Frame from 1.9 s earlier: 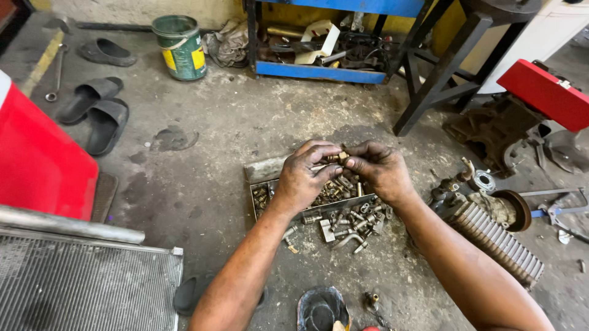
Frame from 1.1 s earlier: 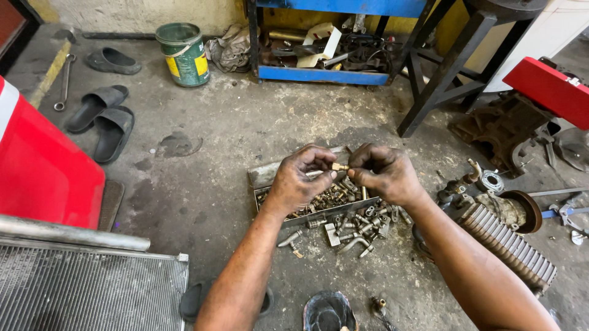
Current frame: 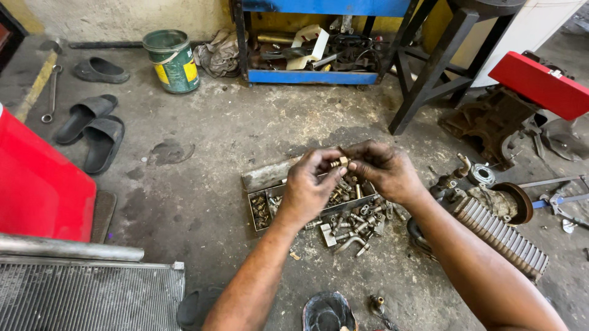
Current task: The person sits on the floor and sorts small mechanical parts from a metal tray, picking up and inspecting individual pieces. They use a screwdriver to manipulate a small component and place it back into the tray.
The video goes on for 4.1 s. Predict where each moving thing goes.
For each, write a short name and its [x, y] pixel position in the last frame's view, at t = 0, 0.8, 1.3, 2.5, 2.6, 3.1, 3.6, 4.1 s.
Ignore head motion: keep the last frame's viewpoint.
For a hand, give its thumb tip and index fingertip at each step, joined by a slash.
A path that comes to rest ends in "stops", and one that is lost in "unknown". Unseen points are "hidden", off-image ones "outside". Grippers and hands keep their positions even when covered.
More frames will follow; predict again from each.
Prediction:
small brass hose fitting: [340, 163] [432, 168] [443, 183] hidden hidden [429, 222] [429, 227] hidden
finned evaporator core with pipes: [497, 236] [497, 236] [497, 236] [467, 227] [457, 231] [480, 242] [456, 250] [453, 253]
left hand: [343, 173]/[340, 161] [357, 184]/[350, 170] [362, 188]/[359, 179] [427, 211]/[433, 200] [428, 220]/[435, 210] [423, 229]/[428, 224] [426, 234]/[425, 229] [424, 236]/[425, 236]
right hand: [351, 166]/[344, 155] [434, 168]/[435, 160] [451, 181]/[446, 172] [448, 201]/[439, 197] [450, 213]/[444, 212] [445, 232]/[432, 219] [443, 225]/[431, 222] [444, 238]/[451, 231]

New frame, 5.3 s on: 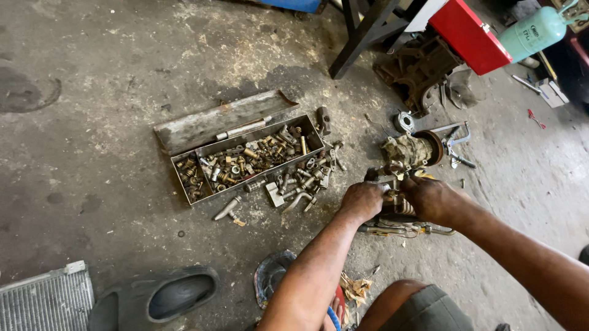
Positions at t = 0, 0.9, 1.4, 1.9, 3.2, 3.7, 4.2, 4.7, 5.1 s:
finned evaporator core with pipes: [405, 210] [405, 217] [407, 212] [411, 213] [428, 209] [430, 209] [431, 208] [428, 209] [427, 205]
right hand: [406, 197]/[398, 187] [399, 204]/[404, 202] [402, 188]/[410, 201] [391, 205]/[394, 194] [378, 211]/[383, 201] [369, 216]/[376, 197] [376, 215]/[384, 196] [371, 207]/[379, 200] [368, 214]/[375, 196]

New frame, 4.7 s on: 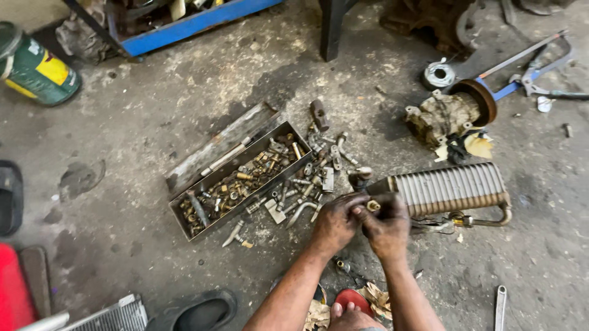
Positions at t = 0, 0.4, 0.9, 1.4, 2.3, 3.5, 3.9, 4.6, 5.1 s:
small brass hose fitting: [373, 206] [369, 205] [376, 213] [376, 219] [369, 208] [377, 197] [382, 192] [381, 177] [373, 154]
finned evaporator core with pipes: [444, 193] [443, 188] [443, 186] [446, 197] [436, 181] [436, 175] [441, 176] [437, 174] [426, 161]
silver adjustable wrench: [501, 311] [501, 311] [501, 311] [501, 311] [501, 311] [506, 295] [528, 281] [457, 228] [461, 201]
left hand: [364, 208]/[370, 195] [361, 207]/[366, 195] [367, 214]/[371, 203] [363, 222]/[368, 209] [367, 208]/[373, 197] [381, 199]/[381, 185] [383, 199]/[387, 182] [381, 189]/[383, 172] [371, 164]/[377, 158]
right hand: [360, 207]/[372, 195] [359, 215]/[366, 192] [362, 216]/[373, 204] [361, 222]/[372, 211] [468, 317]/[471, 313] [490, 300]/[513, 298] [538, 291]/[525, 293] [510, 306]/[474, 250] [452, 204]/[443, 187]

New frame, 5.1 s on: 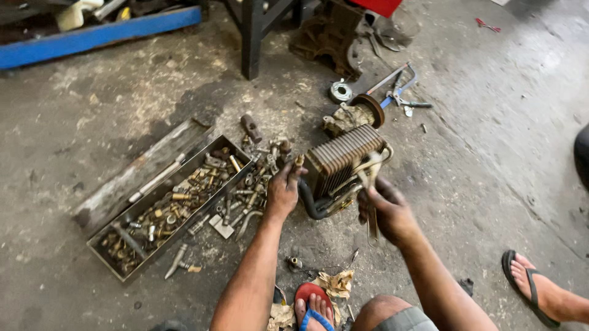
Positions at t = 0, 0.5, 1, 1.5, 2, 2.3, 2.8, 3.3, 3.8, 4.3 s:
small brass hose fitting: [299, 161] [300, 150] [303, 152] [302, 152] [301, 151] stops
silver adjustable wrench: [371, 191] [328, 161] [333, 171] [332, 176] [334, 174] [333, 175] [334, 171] [332, 173] [308, 176] [327, 177]
left hand: [300, 170]/[303, 165] [298, 161]/[303, 159] [300, 162]/[302, 153] [301, 162]/[302, 152] [300, 162]/[301, 152] [301, 161]/[301, 151] [301, 161]/[302, 151] [300, 160]/[302, 152] [300, 160]/[299, 149] [301, 155]/[300, 144]
right hand: [368, 192]/[359, 181] [315, 152]/[323, 153] [306, 156]/[314, 164] [307, 157]/[310, 169] [306, 156]/[311, 169] [309, 157]/[310, 168] [310, 157]/[309, 162] [306, 150]/[306, 165] [301, 198]/[305, 170] [329, 188]/[327, 173]

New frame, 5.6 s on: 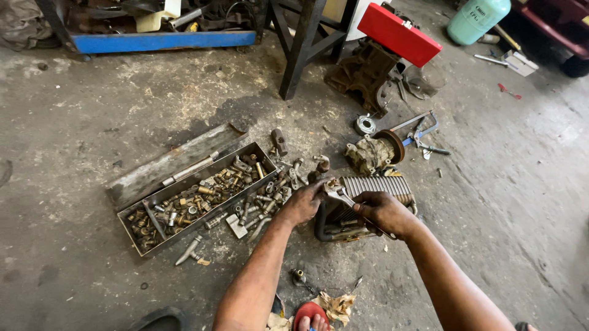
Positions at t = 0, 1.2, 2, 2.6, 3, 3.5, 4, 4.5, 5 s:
small brass hose fitting: [332, 184] [332, 183] [337, 179] [335, 176] [333, 206] [335, 203] [336, 200] [338, 198] hidden
finned evaporator core with pipes: [370, 200] [370, 215] [371, 215] [374, 210] [380, 225] [377, 226] [383, 230] [383, 221] [375, 224]
silver adjustable wrench: [355, 206] [352, 206] [351, 205] [361, 211] [370, 265] [380, 326] [380, 326] [380, 326] hidden
left hand: [318, 201]/[328, 180] [321, 196]/[318, 190] [328, 188]/[321, 194] [330, 191]/[324, 190] [337, 205]/[332, 194] [334, 204]/[333, 197] [340, 208]/[336, 192] [342, 206]/[335, 192] [345, 201]/[343, 192]
right hand: [354, 206]/[353, 207] [350, 205]/[345, 206] [352, 203]/[347, 199] [365, 222]/[360, 214] [377, 281]/[378, 276] [336, 208]/[341, 195] [337, 199]/[348, 205] [349, 174]/[346, 166] [330, 154]/[335, 152]

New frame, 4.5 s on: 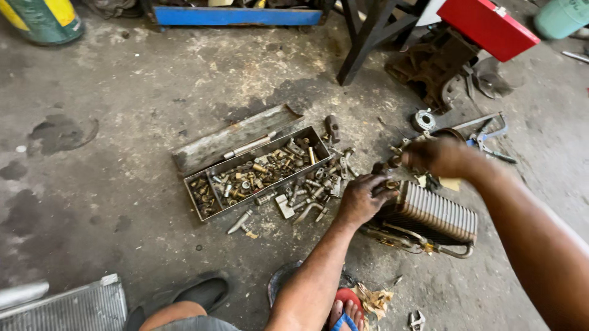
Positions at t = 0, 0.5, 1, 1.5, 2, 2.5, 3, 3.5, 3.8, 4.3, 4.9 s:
finned evaporator core with pipes: [431, 216] [420, 219] [431, 220] [430, 218] [405, 245] stops
left hand: [396, 194]/[389, 179] [402, 189]/[398, 179] [411, 181]/[401, 166] [410, 179]/[405, 178] [283, 174]/[282, 172] [315, 154]/[310, 148] [272, 183]/[270, 180] [241, 186]/[261, 171] [243, 178]/[267, 166] [253, 164]/[285, 155] [276, 162]/[258, 156]
right hand: [409, 162]/[404, 153] [391, 138]/[394, 138] [389, 149]/[389, 171] [394, 143]/[385, 159] [326, 160]/[324, 141] [340, 149]/[337, 139] [334, 156]/[329, 151] [333, 160]/[329, 150] [330, 161]/[328, 152] [326, 158]/[320, 151] [323, 154]/[310, 146]

